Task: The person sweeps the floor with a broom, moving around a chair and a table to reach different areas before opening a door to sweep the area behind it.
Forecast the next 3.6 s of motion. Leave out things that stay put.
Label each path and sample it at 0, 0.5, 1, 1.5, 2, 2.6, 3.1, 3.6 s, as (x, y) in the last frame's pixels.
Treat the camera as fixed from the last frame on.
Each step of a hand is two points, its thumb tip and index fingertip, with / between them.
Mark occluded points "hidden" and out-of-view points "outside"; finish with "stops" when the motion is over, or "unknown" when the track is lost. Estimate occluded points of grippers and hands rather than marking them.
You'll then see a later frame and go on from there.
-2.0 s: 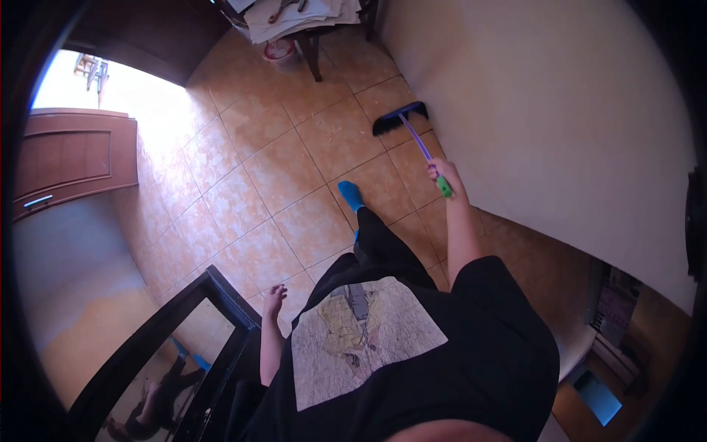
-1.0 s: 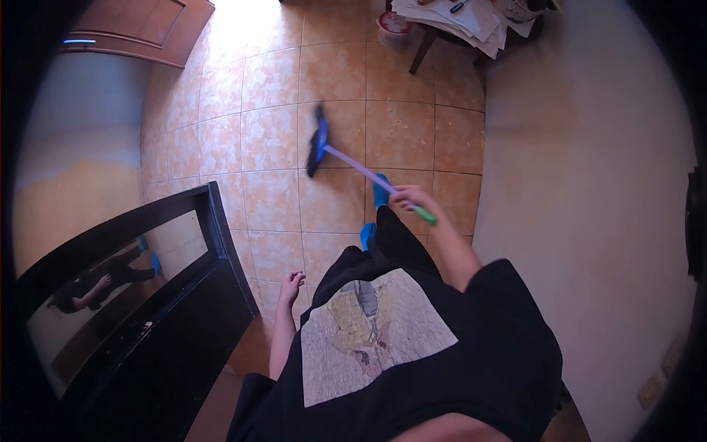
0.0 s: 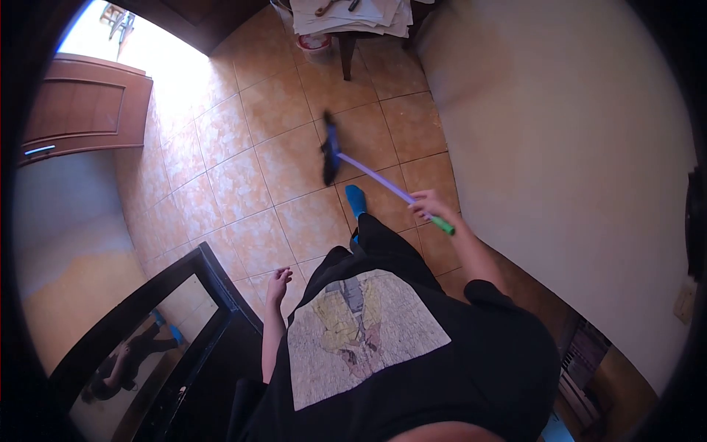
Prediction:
broom with purple handle and blue head: (376, 177) (455, 174) (443, 169) (263, 173) (114, 232) (78, 230) (94, 258) (108, 275)
left hand: (287, 270)/(289, 268) (292, 265)/(294, 264) (283, 264)/(285, 262) (278, 299)/(276, 298) (188, 278)/(192, 278) (153, 266)/(152, 273) (135, 292)/(140, 291) (150, 292)/(156, 290)
right hand: (412, 207)/(410, 198) (502, 226)/(496, 213) (473, 203)/(473, 202) (318, 177)/(321, 163) (114, 206)/(114, 204) (76, 210)/(75, 210) (89, 239)/(91, 236) (92, 247)/(92, 245)

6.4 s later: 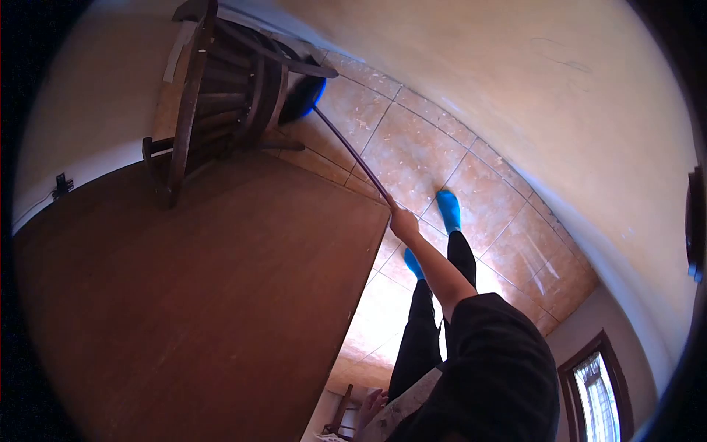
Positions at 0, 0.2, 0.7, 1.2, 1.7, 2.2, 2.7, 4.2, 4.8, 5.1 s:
broom with purple handle and blue head: (351, 150) (386, 175) (331, 154) (328, 148) (452, 249) (393, 186) (466, 221) (397, 91) (395, 118) (322, 73)
left hand: (378, 396)/(381, 390) (375, 397)/(377, 391) (376, 400)/(379, 393) (380, 403)/(383, 396) (365, 398)/(367, 390) (360, 406)/(361, 399) (373, 396)/(375, 387) (391, 396)/(394, 388) (391, 400)/(394, 392) (392, 406)/(394, 397)
right hand: (397, 215)/(391, 194) (443, 245)/(438, 227) (393, 203)/(386, 191) (374, 176)/(363, 162) (509, 326)/(507, 314) (444, 242)/(441, 223) (536, 321)/(542, 302) (477, 162)/(468, 134) (516, 233)/(512, 205) (377, 108)/(366, 87)

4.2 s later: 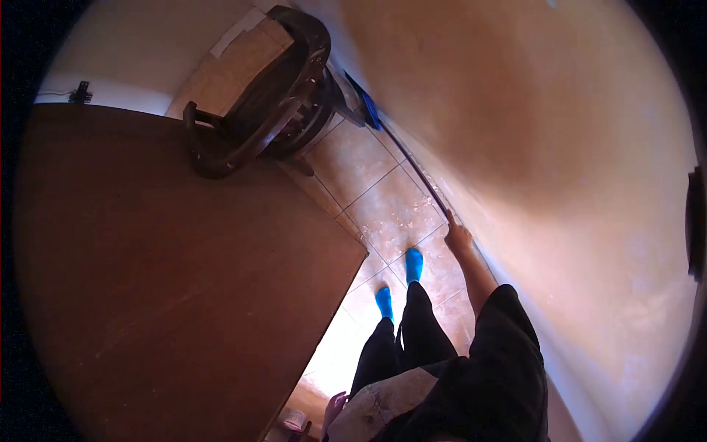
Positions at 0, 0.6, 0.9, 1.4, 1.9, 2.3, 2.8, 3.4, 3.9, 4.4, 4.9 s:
broom with purple handle and blue head: (414, 166) (414, 188) (373, 135) (424, 204) (420, 253) (402, 238) (385, 225) (428, 272) (421, 241) (422, 290) (367, 253)
left hand: (342, 393)/(345, 388) (339, 400)/(341, 395) (341, 403)/(343, 398) (337, 396)/(338, 390) (341, 393)/(343, 387) (330, 397)/(332, 391) (333, 394)/(334, 388) (335, 395)/(335, 388) (326, 395)/(328, 389) (326, 392)/(328, 387) (327, 412)/(329, 406)
right hand: (451, 230)/(451, 210) (466, 277)/(467, 260) (400, 174)/(397, 157) (457, 273)/(456, 253) (464, 321)/(465, 308) (429, 281)/(429, 273) (428, 276)/(429, 266) (469, 335)/(470, 325) (451, 300)/(450, 283) (461, 353)/(462, 344) (397, 298)/(394, 284)

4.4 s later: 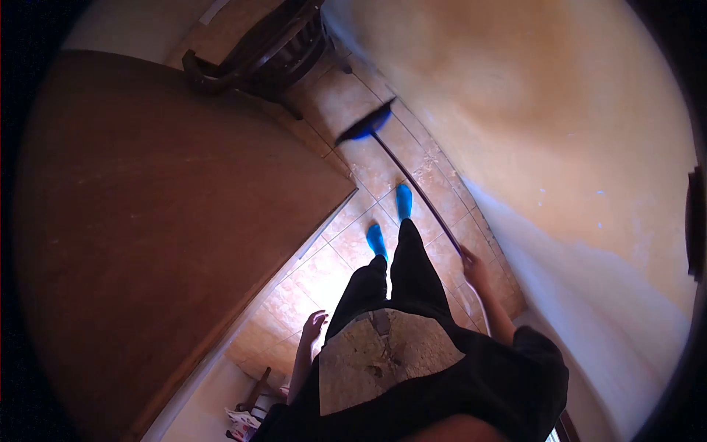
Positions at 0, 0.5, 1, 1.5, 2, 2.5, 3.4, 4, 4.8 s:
broom with purple handle and blue head: (415, 187) (359, 163) (401, 196) (410, 203) (424, 240) (401, 203) (423, 240) (443, 255) (436, 248)
left hand: (323, 316)/(324, 312) (325, 342)/(325, 337) (317, 326)/(318, 322) (314, 324)/(315, 319) (311, 334)/(312, 329) (313, 322)/(315, 317) (314, 318)/(315, 313) (312, 327)/(311, 321) (317, 321)/(317, 315)
right hand: (462, 253)/(461, 245) (390, 208)/(386, 194) (445, 245)/(439, 230) (456, 264)/(453, 252) (454, 294)/(454, 280) (434, 266)/(433, 254) (454, 303)/(454, 292) (442, 314)/(446, 300) (442, 293)/(444, 277)

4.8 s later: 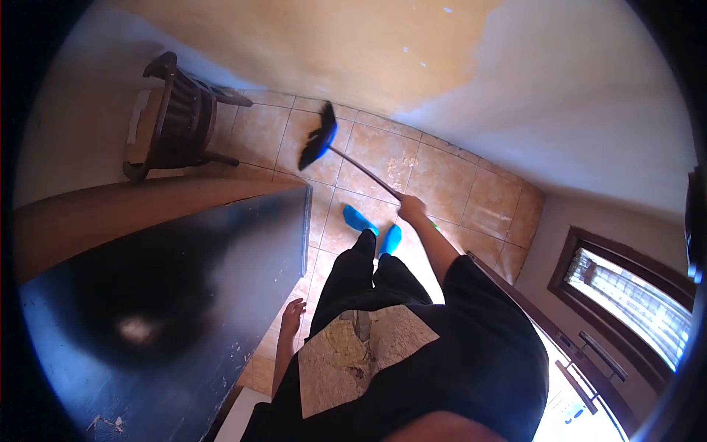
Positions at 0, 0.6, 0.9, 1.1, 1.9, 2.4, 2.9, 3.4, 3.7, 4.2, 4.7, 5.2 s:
broom with purple handle and blue head: (367, 172) (434, 227) (385, 202) (429, 238) (436, 244) (405, 207) (439, 189) (465, 228) (479, 215) (501, 267) (510, 260) (533, 240)
brown wooden door with metal handle: (558, 343) (558, 343) (558, 343) (558, 343) (558, 343) (558, 343) (558, 343) (558, 343) (558, 343) (558, 343) (578, 381) (563, 379)
left hand: (302, 304)/(303, 301) (331, 282)/(330, 279) (334, 307)/(332, 302) (329, 331)/(327, 326) (328, 320)/(327, 316) (323, 292)/(323, 289) (306, 215)/(307, 213) (337, 186)/(338, 186) (338, 195)/(339, 194) (578, 312)/(581, 305) (595, 364)/(609, 352) (586, 380)/(596, 368)
right hand: (405, 211)/(398, 194) (472, 292)/(470, 282) (427, 245)/(419, 232) (467, 278)/(461, 266) (481, 280)/(476, 271) (449, 255)/(442, 245) (457, 246)/(456, 230) (451, 294)/(454, 288) (459, 262)/(464, 252) (474, 306)/(478, 298) (471, 302)/(472, 296) (513, 271)/(513, 264)

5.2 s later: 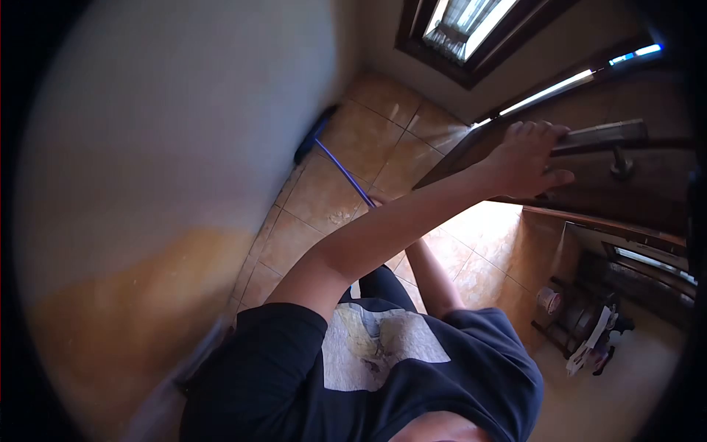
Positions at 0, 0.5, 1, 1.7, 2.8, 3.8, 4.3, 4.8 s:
broom with purple handle and blue head: (344, 171) (403, 196) (378, 131) (382, 232) (297, 297) (319, 221) (426, 253) (356, 145)
brown wooden door with metal handle: (574, 149) (578, 156) (606, 183) stops
left hand: (568, 175)/(560, 128) (591, 236)/(594, 202) (452, 189)/(456, 176) (298, 299)/(300, 301) (285, 312)/(288, 314) (278, 274)/(279, 272) (280, 271)/(282, 272) (276, 182)/(277, 182)
right hand: (373, 208)/(369, 202) (432, 257)/(430, 252) (397, 162)/(394, 164) (417, 288)/(412, 278) (339, 321)/(340, 323) (346, 251)/(341, 252) (434, 295)/(434, 296) (372, 186)/(371, 179)

